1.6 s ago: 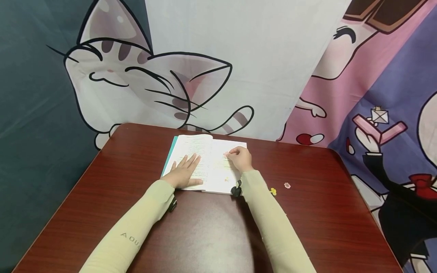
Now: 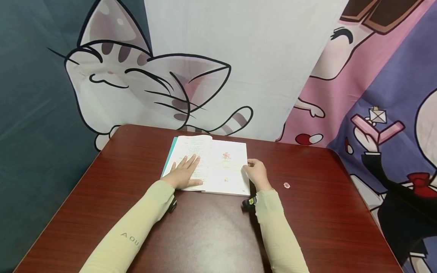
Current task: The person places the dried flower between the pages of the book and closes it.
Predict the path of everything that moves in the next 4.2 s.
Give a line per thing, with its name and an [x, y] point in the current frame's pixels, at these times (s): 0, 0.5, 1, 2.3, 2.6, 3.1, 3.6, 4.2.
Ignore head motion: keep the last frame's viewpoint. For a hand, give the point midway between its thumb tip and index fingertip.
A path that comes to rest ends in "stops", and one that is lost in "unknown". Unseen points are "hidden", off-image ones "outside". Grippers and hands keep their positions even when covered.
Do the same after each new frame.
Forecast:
right hand: [246, 164] [248, 163] [246, 160] [219, 150] [213, 154] [207, 158] [205, 160] [205, 160]

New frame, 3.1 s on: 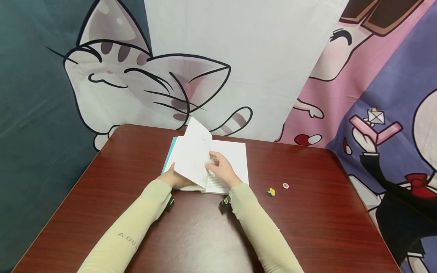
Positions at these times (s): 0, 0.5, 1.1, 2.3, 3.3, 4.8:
left hand: [199, 174] [174, 156] [193, 160] [198, 170] [198, 171] unknown
right hand: [207, 158] [205, 160] [204, 161] [215, 169] [270, 182] [273, 195]

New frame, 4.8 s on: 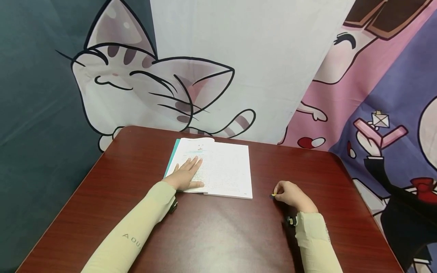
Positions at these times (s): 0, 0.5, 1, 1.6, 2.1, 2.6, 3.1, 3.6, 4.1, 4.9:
yellow and purple dried flower: [273, 196] [273, 196] [274, 196] [268, 192] [263, 181] [256, 171] [244, 161] [234, 157] [230, 156] [229, 156]
right hand: [276, 198] [276, 198] [277, 199] [273, 194] [266, 184] [257, 170] [245, 162] [236, 158] [231, 156] [234, 155]

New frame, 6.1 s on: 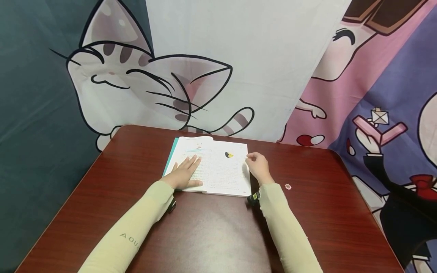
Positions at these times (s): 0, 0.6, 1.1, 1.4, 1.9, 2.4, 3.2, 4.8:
right hand: [247, 158] [248, 162] [248, 162] [249, 162] [248, 162] [246, 159] [227, 155] [205, 163]

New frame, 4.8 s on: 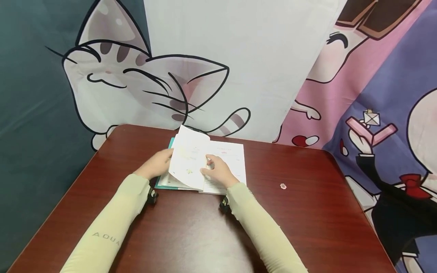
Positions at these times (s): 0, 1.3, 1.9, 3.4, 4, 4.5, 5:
right hand: [202, 162] [205, 165] [222, 167] [284, 186] stops

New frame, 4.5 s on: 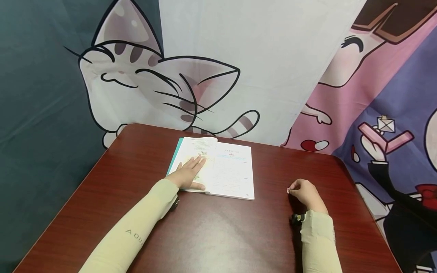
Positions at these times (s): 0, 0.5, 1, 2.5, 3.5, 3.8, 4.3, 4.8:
small round pink and white dried flower: [289, 190] [285, 191] [285, 191] [267, 177] [246, 160] [240, 158] [231, 159] [231, 160]
right hand: [291, 193] [290, 192] [288, 194] [269, 177] [246, 162] [240, 159] [232, 160] [232, 162]

